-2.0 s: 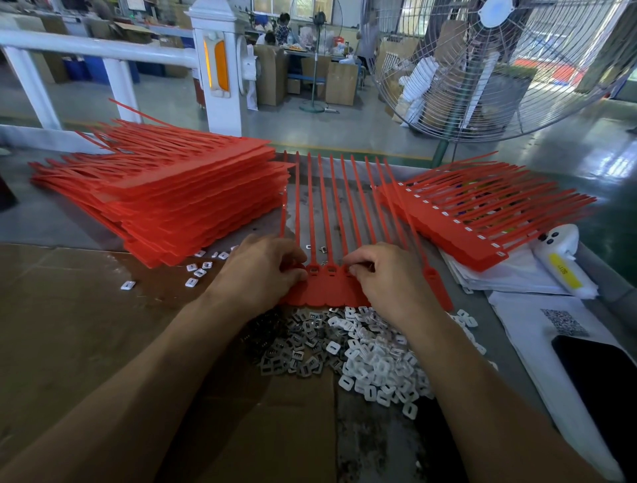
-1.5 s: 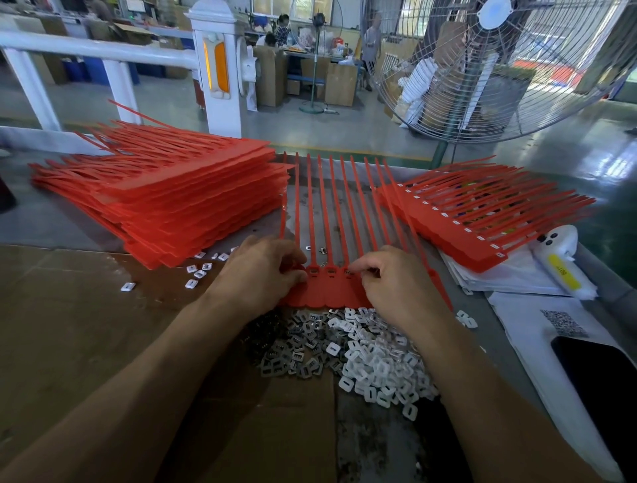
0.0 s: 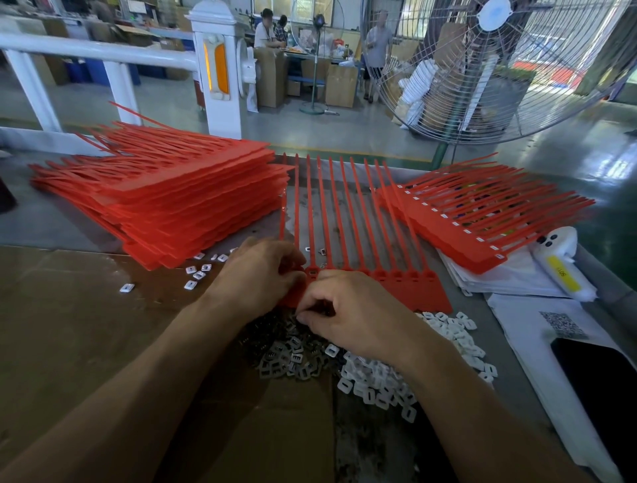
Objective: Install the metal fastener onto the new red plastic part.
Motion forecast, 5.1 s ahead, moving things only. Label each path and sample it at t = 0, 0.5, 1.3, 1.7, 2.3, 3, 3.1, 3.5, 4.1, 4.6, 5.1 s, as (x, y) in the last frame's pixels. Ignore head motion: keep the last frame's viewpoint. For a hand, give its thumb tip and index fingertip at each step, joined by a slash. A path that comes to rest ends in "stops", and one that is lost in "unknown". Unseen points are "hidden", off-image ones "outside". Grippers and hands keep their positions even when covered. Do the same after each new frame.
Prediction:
small metal fastener: (298, 318) (328, 263) (330, 257) (329, 253) (333, 249) (376, 255) (374, 260) (365, 273) stops
left hand: (304, 270)/(304, 256) (307, 269)/(306, 256) (332, 262)/(332, 265) (326, 255)/(326, 263) (327, 239)/(322, 267) (318, 282)/(305, 251) (316, 282)/(304, 251) (314, 283)/(302, 254) (315, 282)/(299, 253) (313, 281)/(294, 256) (314, 279)/(295, 259)
right hand: (297, 314)/(295, 315) (330, 267)/(326, 271) (334, 250)/(328, 257) (330, 252)/(327, 248) (337, 250)/(334, 243) (381, 252)/(378, 249) (378, 256)/(376, 253) (367, 269)/(365, 267) (375, 265)/(366, 261) (312, 310)/(311, 305) (307, 326)/(311, 321)

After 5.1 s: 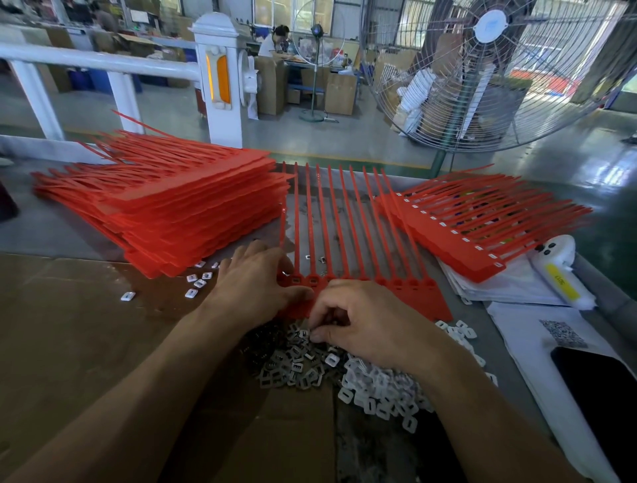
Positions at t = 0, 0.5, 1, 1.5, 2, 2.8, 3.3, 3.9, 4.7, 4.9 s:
small metal fastener: (310, 334) (350, 268) (381, 267) (380, 274) (379, 279) hidden hidden hidden (380, 282) (380, 282)
small metal fastener: hidden hidden hidden hidden hidden hidden (300, 332) (335, 280) (397, 283) (396, 282)
right hand: (307, 335)/(310, 330) (353, 271)/(347, 263) (381, 265)/(381, 265) (384, 271)/(378, 267) (384, 274)/(375, 271) (342, 290)/(338, 288) (297, 336)/(298, 327) (334, 282)/(335, 283) (398, 271)/(396, 280) (397, 273)/(396, 281)

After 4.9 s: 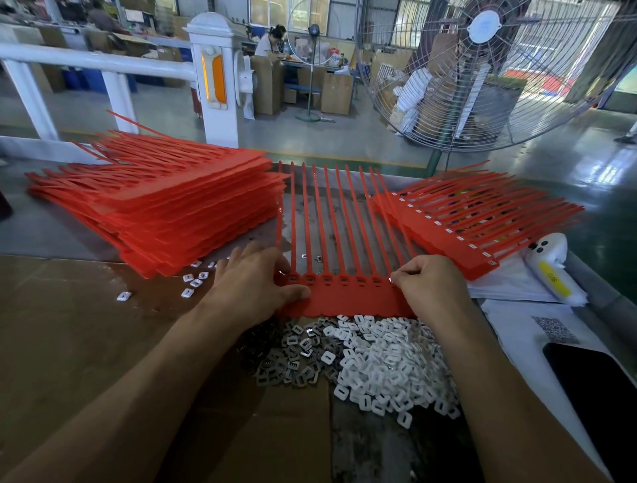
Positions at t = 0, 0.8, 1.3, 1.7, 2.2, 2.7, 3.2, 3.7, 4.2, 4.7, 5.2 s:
small metal fastener: hidden hidden hidden (296, 330) (356, 264) (401, 261) (408, 279) stops
right hand: (392, 271)/(392, 279) (371, 262)/(369, 266) (298, 326)/(288, 315) (297, 326)/(295, 325) (356, 267)/(352, 263) (404, 261)/(399, 263) (410, 270)/(403, 270) (408, 272)/(406, 271) (368, 270)/(363, 270) (303, 329)/(303, 324) (301, 329)/(300, 326)

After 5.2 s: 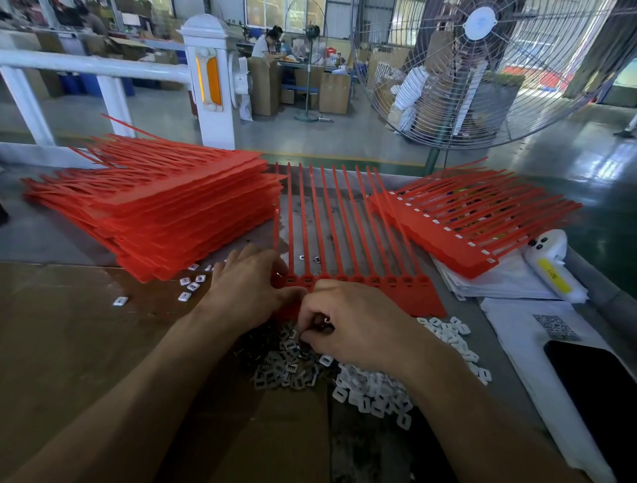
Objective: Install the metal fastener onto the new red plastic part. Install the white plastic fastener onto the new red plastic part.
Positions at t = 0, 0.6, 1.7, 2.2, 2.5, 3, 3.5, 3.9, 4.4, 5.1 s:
small metal fastener: hidden (300, 325) (412, 259) (421, 271) (419, 273) (424, 278) (424, 279) hidden hidden hidden
right hand: (300, 332)/(298, 328) (300, 324)/(302, 321) (414, 258)/(406, 256) (423, 270)/(417, 267) (421, 272)/(416, 269) (430, 270)/(425, 267) (427, 271)/(423, 269) (374, 300)/(377, 297) (392, 344)/(393, 314) (351, 325)/(350, 319)

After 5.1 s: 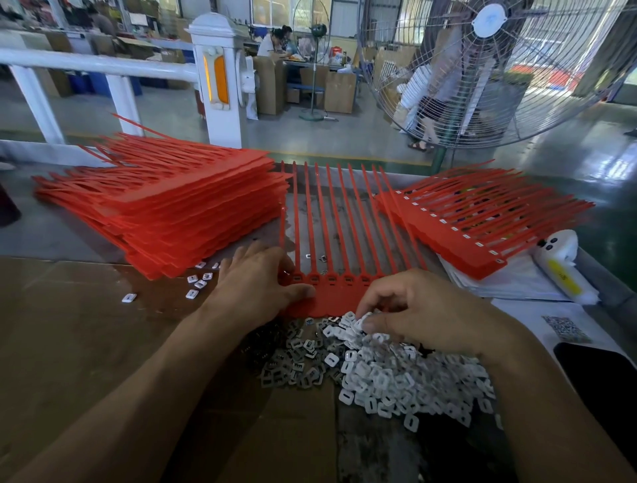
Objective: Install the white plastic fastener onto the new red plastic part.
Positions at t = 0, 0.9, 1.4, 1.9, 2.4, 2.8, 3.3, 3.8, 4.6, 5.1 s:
white plastic fastener: (362, 321) (344, 269) (343, 264) (342, 264) (284, 262) (280, 275) (278, 278) (279, 279) hidden hidden
left hand: (317, 287)/(298, 265) (341, 279)/(342, 270) (341, 272)/(337, 270) (341, 273)/(345, 263) (289, 260)/(284, 261) (282, 277)/(280, 273) (275, 262)/(273, 270) (282, 267)/(275, 274) (331, 271)/(333, 263) (344, 273)/(341, 259)
right hand: (357, 324)/(357, 319) (347, 270)/(340, 277) (348, 264)/(339, 273) (346, 264)/(338, 271) (365, 260)/(352, 261) (355, 270)/(348, 273) (353, 274)/(346, 277) (348, 275)/(342, 279) (354, 265)/(349, 261) (347, 262)/(336, 264)

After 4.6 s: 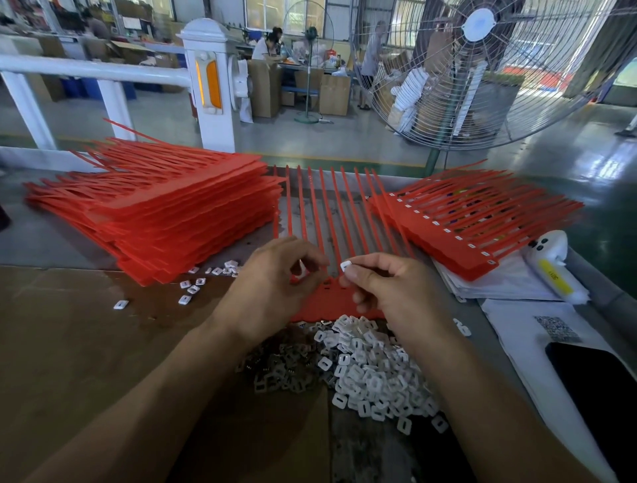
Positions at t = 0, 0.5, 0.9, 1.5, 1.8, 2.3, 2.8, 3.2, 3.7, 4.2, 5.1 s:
white plastic fastener: (345, 265) (334, 266) (292, 270) (292, 280) (293, 283) hidden hidden hidden hidden hidden hidden
white plastic fastener: hidden hidden hidden (355, 274) (357, 271) (356, 275) (355, 275) (347, 266) (335, 271) (314, 267) (309, 284)
left hand: (323, 275)/(326, 267) (336, 276)/(333, 262) (298, 270)/(296, 267) (295, 277)/(293, 267) (290, 278)/(296, 270) (300, 284)/(301, 280) (303, 280)/(301, 278) (329, 275)/(328, 258) (341, 279)/(338, 263) (315, 267)/(312, 261) (313, 281)/(320, 270)
right hand: (346, 268)/(341, 264) (340, 265)/(329, 267) (374, 275)/(353, 262) (361, 274)/(351, 264) (362, 269)/(352, 261) (359, 271)/(349, 265) (354, 274)/(350, 262) (351, 260)/(344, 266) (343, 261)/(332, 270) (355, 257)/(343, 268) (353, 260)/(344, 267)

